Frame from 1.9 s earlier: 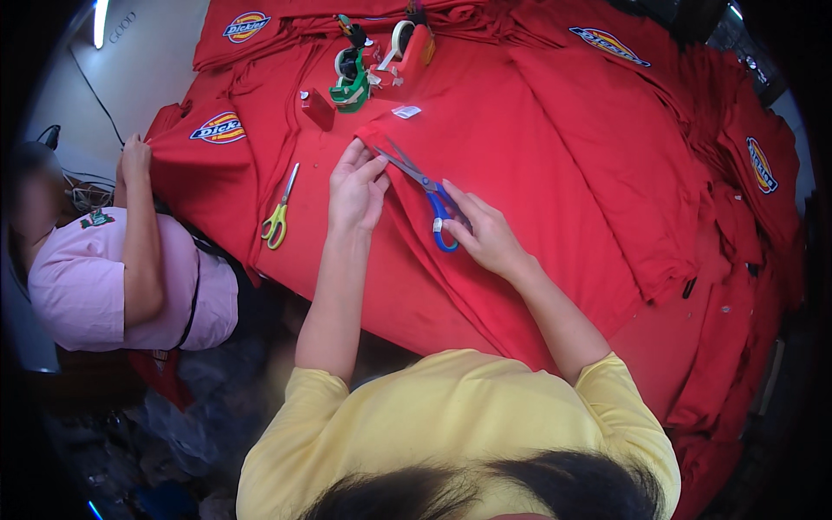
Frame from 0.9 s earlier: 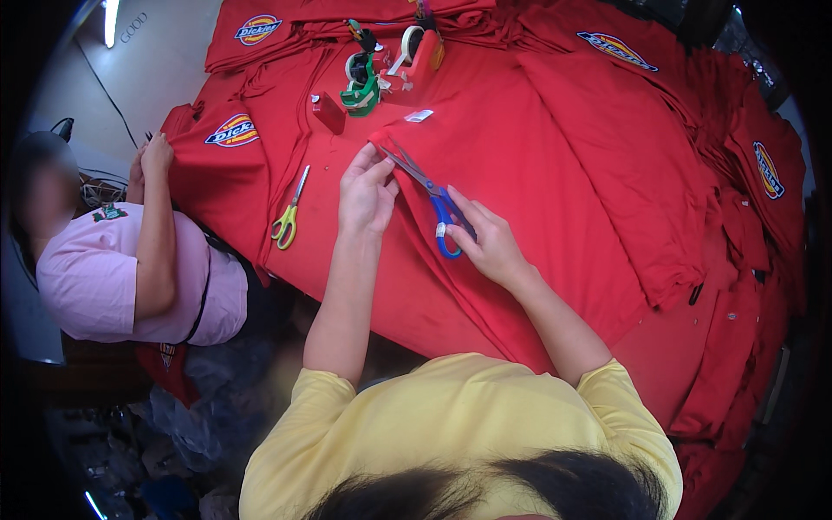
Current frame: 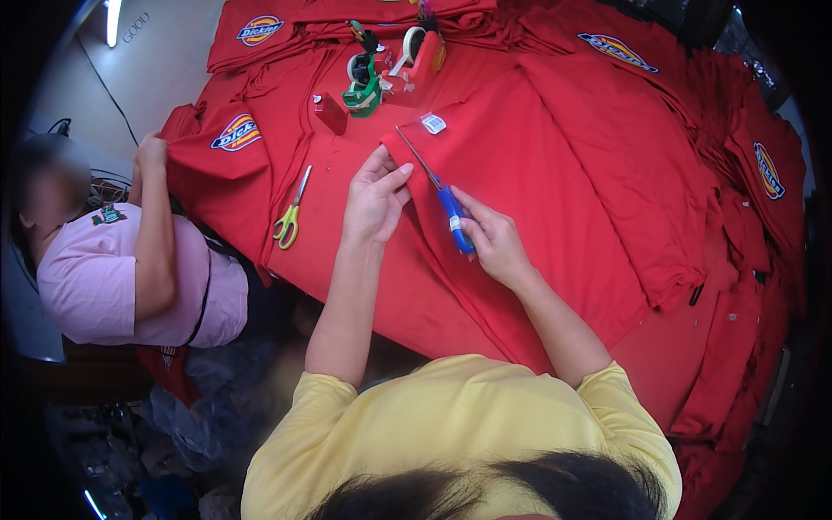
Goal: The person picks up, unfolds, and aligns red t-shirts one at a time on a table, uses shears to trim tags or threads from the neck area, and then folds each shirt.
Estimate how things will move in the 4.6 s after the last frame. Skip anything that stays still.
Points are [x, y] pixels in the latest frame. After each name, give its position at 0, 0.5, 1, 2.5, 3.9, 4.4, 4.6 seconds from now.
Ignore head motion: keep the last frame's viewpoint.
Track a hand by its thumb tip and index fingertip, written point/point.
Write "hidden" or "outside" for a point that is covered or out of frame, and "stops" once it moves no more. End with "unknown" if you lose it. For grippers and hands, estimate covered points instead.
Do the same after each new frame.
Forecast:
blue-handled shears: [442, 191] [465, 189] [451, 209] [662, 374] [657, 380] stops
red t-shirt with white tag: [526, 208] [533, 206] [531, 213] [518, 229] [514, 235] [537, 235] [528, 220]
left hand: [407, 165]/[404, 138] [415, 181]/[407, 148] [405, 176]/[407, 152] [394, 170]/[391, 163] [375, 138]/[374, 147] [383, 143]/[378, 148] [391, 127]/[387, 128]
right hand: [461, 223]/[456, 193] [481, 220]/[472, 191] [465, 247]/[471, 205] [657, 382]/[668, 377] [627, 333]/[626, 324] [637, 340]/[629, 322] [611, 335]/[613, 320]

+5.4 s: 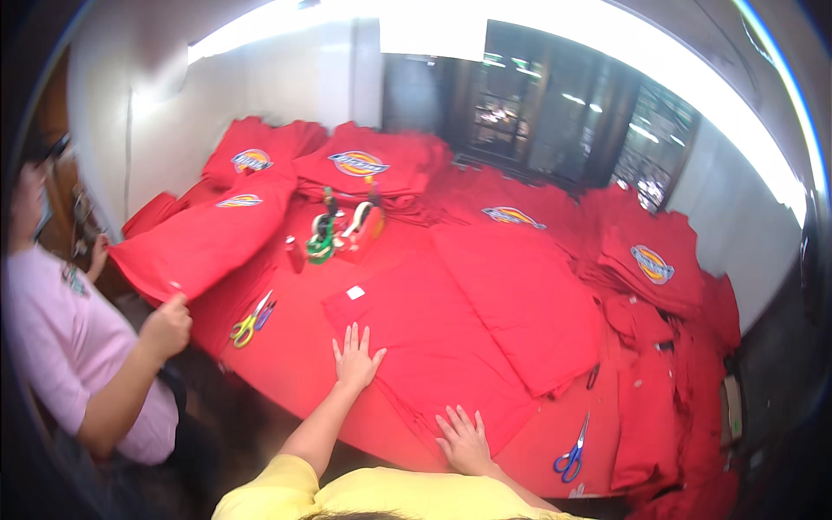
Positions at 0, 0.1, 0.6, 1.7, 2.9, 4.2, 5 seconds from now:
blue-handled shears: [576, 452] [576, 452] [576, 452] [571, 443] [451, 406] [372, 333] [375, 328]
red t-shirt with white tag: [429, 344] [423, 345] [423, 359] [445, 381] [423, 353] [407, 320] [414, 315]
left hand: [389, 350]/[368, 326] [370, 352]/[340, 333] [365, 345]/[357, 354] [441, 413]/[435, 408] [336, 309]/[329, 317] [348, 312]/[348, 300] [355, 308]/[356, 294]
right hand: [441, 441]/[442, 419] [441, 441]/[443, 422] [474, 461]/[475, 458] [571, 454]/[571, 440] [462, 422]/[452, 405] [382, 353]/[384, 335] [382, 353]/[388, 327]

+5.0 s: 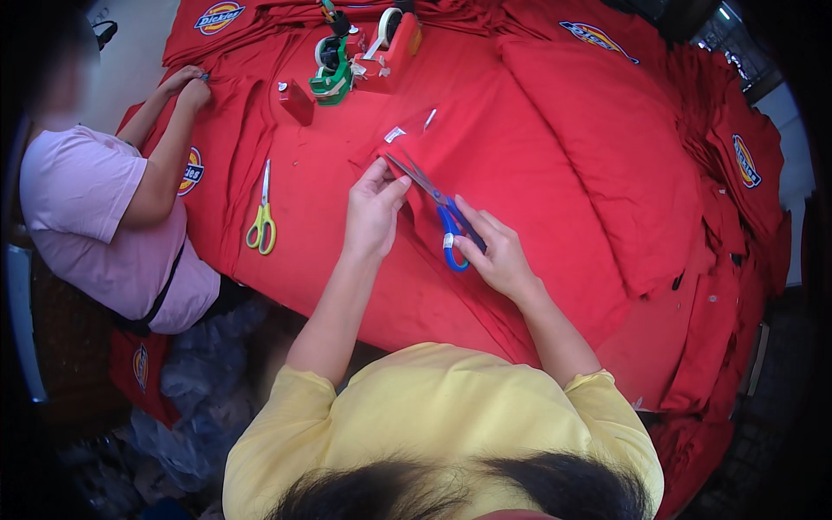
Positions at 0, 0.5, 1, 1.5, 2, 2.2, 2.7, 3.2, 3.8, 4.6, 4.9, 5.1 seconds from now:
blue-handled shears: [443, 205] [448, 202] [615, 270] [638, 359] [634, 364] [634, 364] [634, 364] [634, 364] [634, 369] [557, 346] [561, 375] [560, 378]
red t-shirt with white tag: [514, 195] [519, 194] [498, 225] [520, 242] [517, 246] [519, 243] [532, 240] [527, 271] [527, 276] [538, 269] [548, 275] [549, 271]
left hand: [406, 175]/[404, 151] [413, 183]/[407, 157] [356, 163]/[339, 162] [369, 151]/[359, 146] [359, 151]/[347, 151] [368, 148]/[353, 138] [377, 148]/[361, 147] [502, 215]/[500, 204] [509, 323]/[505, 315] [533, 317]/[533, 315] [542, 338]/[545, 320] [536, 334]/[540, 315]
right hand: [455, 240]/[460, 198] [466, 231]/[465, 195] [616, 285]/[621, 259] [618, 377]/[641, 365] [563, 371]/[572, 363] [569, 364]/[573, 361] [571, 369]/[576, 364] [653, 344]/[662, 330] [626, 378]/[634, 370] [548, 363]/[550, 338] [551, 402]/[565, 367] [550, 409]/[571, 375]

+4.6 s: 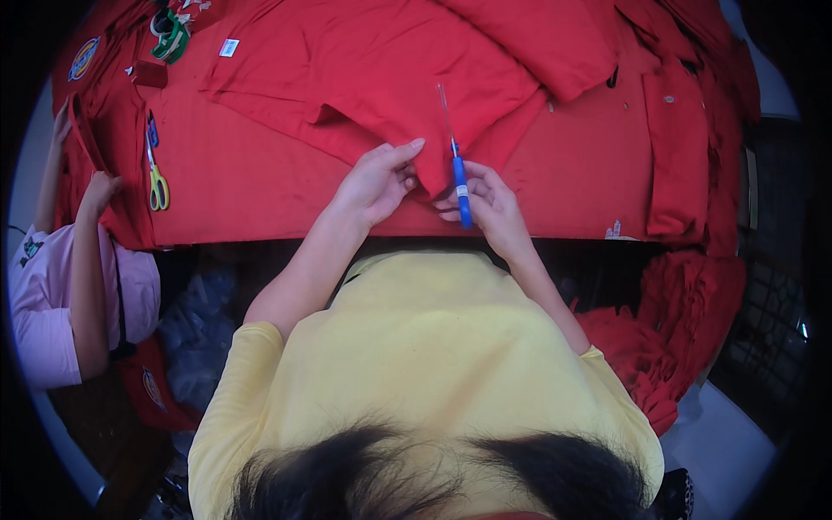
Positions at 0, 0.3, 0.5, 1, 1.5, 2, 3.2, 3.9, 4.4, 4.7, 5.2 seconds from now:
blue-handled shears: [458, 166] [472, 198] [476, 203] [467, 193] [465, 190] [455, 180] [426, 154] [401, 132] [382, 112] [370, 107] [354, 97]
red t-shirt with white tag: [397, 88] [402, 87] [400, 81] [401, 75] [401, 70] [395, 67] [379, 58] [370, 52] [365, 37] [361, 35] [358, 37]
left hand: [413, 141]/[415, 141] [425, 158]/[425, 138] [416, 156]/[415, 134] [423, 153]/[422, 131] [433, 164]/[423, 131] [424, 161]/[418, 129] [380, 128]/[366, 93] [366, 119]/[353, 83] [344, 97]/[338, 69] [322, 88]/[312, 62] [296, 78]/[291, 58]
right hand: [463, 193]/[458, 166] [481, 239]/[487, 193] [489, 250]/[499, 200] [475, 237]/[483, 185] [482, 229]/[479, 185] [477, 218]/[472, 177] [453, 189]/[444, 151] [435, 169]/[422, 127] [417, 146]/[404, 108] [407, 140]/[395, 104] [388, 124]/[375, 90]

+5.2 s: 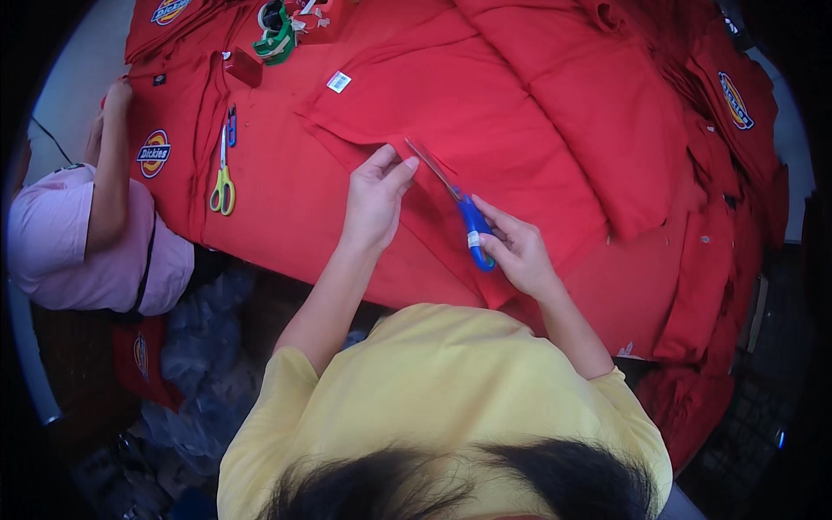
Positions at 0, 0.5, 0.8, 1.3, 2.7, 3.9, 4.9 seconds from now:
blue-handled shears: [464, 203] [447, 182] [439, 173] [431, 164] [422, 159] [440, 105] [434, 163]
red t-shirt with white tag: [481, 143] [475, 133] [471, 129] [471, 123] [467, 120] [498, 141] [481, 132]
left hand: [414, 160]/[411, 134] [409, 153]/[402, 120] [397, 148]/[390, 120] [382, 129]/[379, 107] [380, 136]/[374, 110] [366, 124]/[376, 122] [357, 127]/[352, 116]
right hand: [481, 231]/[476, 193] [466, 211]/[460, 174] [463, 205]/[454, 172] [453, 195]/[446, 161] [445, 187]/[432, 157] [442, 151]/[451, 105] [459, 190]/[444, 158]

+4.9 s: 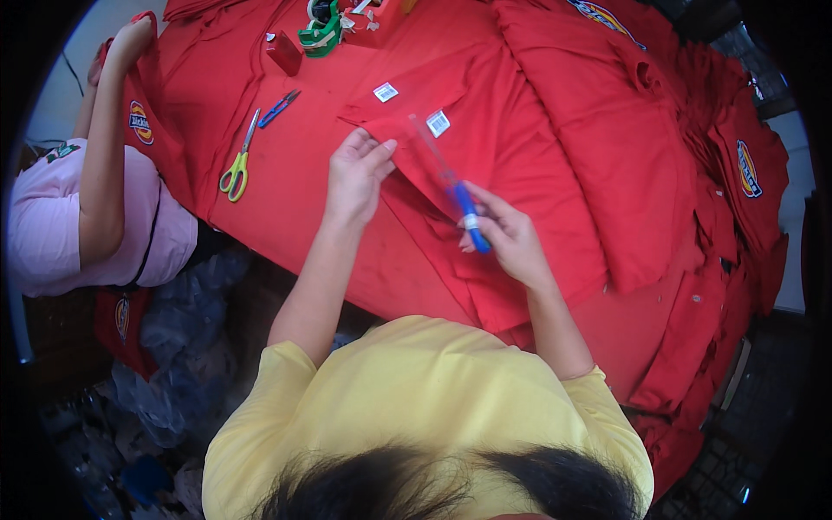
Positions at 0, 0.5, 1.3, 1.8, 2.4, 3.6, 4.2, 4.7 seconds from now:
blue-handled shears: [459, 191] [631, 350] stops
red t-shirt with white tag: [507, 169] [488, 201] [491, 195] [485, 193] [487, 188] [490, 219] stops
left hand: [389, 141]/[386, 129] [373, 140]/[367, 137] [389, 181]/[395, 158] [390, 108]/[388, 95] [371, 87]/[361, 88] [484, 334]/[521, 322] [425, 294]/[435, 288] [464, 295]/[471, 283]
right hand: [476, 221]/[467, 186] [623, 360]/[635, 354] [525, 364]/[529, 365] [508, 321]/[526, 303] [492, 330]/[492, 310] [501, 413]/[507, 411] [476, 425]/[487, 425] [617, 359]/[631, 357]

